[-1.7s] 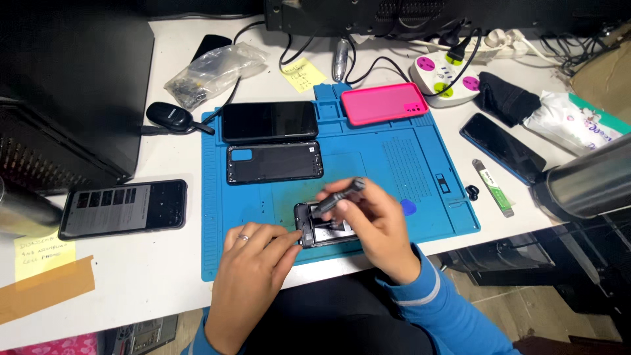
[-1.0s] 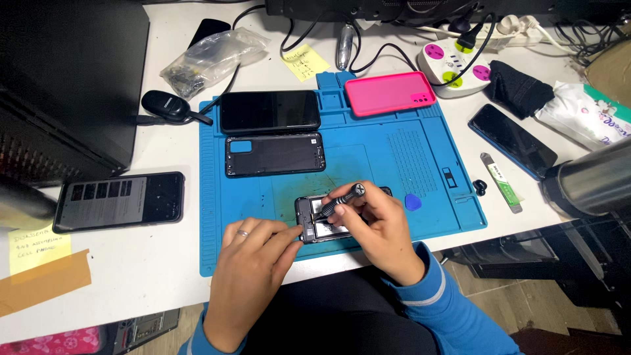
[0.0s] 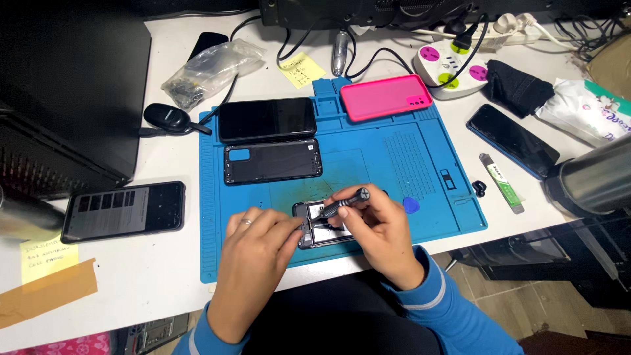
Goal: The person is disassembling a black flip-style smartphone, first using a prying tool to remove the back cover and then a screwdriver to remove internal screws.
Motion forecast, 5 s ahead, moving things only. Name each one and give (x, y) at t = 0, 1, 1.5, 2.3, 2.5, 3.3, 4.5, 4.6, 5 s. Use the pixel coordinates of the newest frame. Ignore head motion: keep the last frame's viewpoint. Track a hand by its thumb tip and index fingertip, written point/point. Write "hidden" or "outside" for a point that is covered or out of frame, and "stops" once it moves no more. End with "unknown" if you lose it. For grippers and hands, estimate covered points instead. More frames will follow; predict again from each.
black precision screwdriver: (340, 205) (352, 201) (334, 212) (338, 240) (338, 241) (350, 223) (321, 195) stops
left hand: (301, 234)/(301, 223) (291, 223)/(289, 218) (307, 249)/(298, 233) (302, 246)/(299, 233) (302, 246)/(299, 231) (247, 209)/(250, 206) (298, 262)/(293, 249) stops
right hand: (342, 208)/(336, 203) (354, 204)/(350, 194) (332, 217)/(329, 209) (334, 245)/(331, 233) (335, 247)/(331, 235) (350, 228)/(348, 218) (320, 201)/(320, 193) stops

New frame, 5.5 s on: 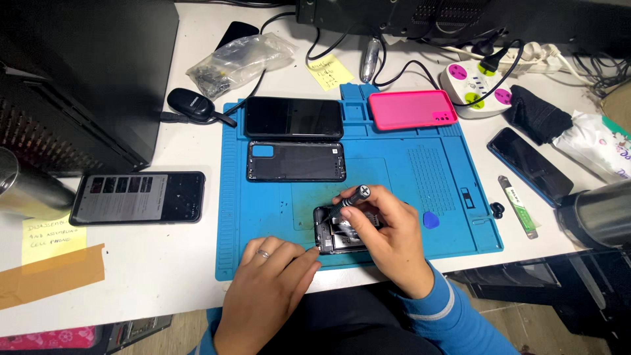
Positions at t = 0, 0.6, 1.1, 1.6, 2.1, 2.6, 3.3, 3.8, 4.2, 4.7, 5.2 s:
black precision screwdriver: (346, 202) (346, 201) (346, 205) (348, 208) (359, 210) (353, 210) (359, 223) (346, 200) (317, 248) (353, 196) (354, 192)
left hand: (318, 266)/(315, 253) (319, 262)/(317, 253) (320, 268)/(317, 254) (318, 266)/(317, 253) (318, 266)/(315, 254) (316, 264)/(316, 255) (317, 264)/(315, 255) (317, 266)/(315, 257) (317, 267)/(308, 268) (317, 266)/(317, 255) (316, 267)/(318, 253)
right hand: (346, 209)/(344, 200) (351, 204)/(340, 193) (349, 207)/(335, 206) (342, 216)/(346, 208) (365, 211)/(355, 205) (359, 211)/(348, 207) (359, 225)/(354, 218) (345, 202)/(340, 201) (323, 251)/(315, 238) (357, 194)/(357, 196) (357, 186)/(355, 193)

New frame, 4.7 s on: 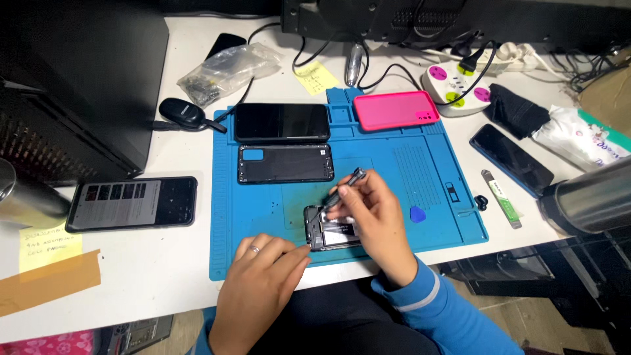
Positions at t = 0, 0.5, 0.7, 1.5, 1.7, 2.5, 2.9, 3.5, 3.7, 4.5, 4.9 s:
black precision screwdriver: (340, 191) (341, 188) (342, 188) (336, 186) (336, 186) (337, 203) (339, 203) (338, 206) (339, 209) (326, 214) (319, 207)
right hand: (343, 189)/(344, 191) (344, 181)/(342, 188) (344, 183)/(340, 185) (336, 185)/(335, 187) (337, 183)/(336, 186) (336, 205)/(336, 202) (339, 206)/(337, 202) (337, 209)/(337, 203) (342, 211)/(339, 204) (326, 217)/(321, 213) (315, 217)/(322, 205)

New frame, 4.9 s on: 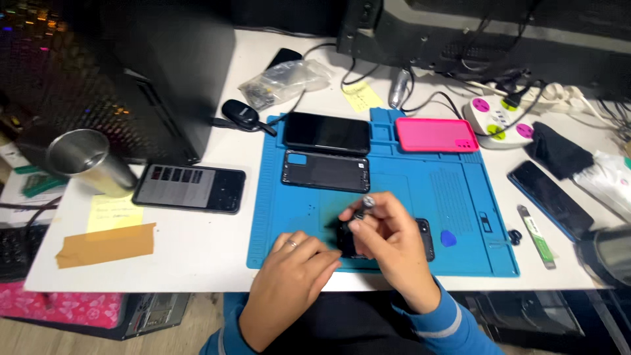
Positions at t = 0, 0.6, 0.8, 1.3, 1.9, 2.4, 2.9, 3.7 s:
left hand: (340, 265)/(338, 257) (340, 265)/(337, 257) (338, 264)/(339, 256) (339, 263)/(339, 254) (338, 264)/(339, 255) (336, 265)/(340, 256) (322, 259)/(326, 253) (335, 265)/(337, 255)
right hand: (353, 223)/(361, 213) (358, 217)/(362, 217) (363, 215)/(348, 218) (360, 213)/(346, 215) (355, 225)/(360, 213) (356, 223)/(370, 209) (359, 220)/(364, 217) (355, 225)/(348, 214)

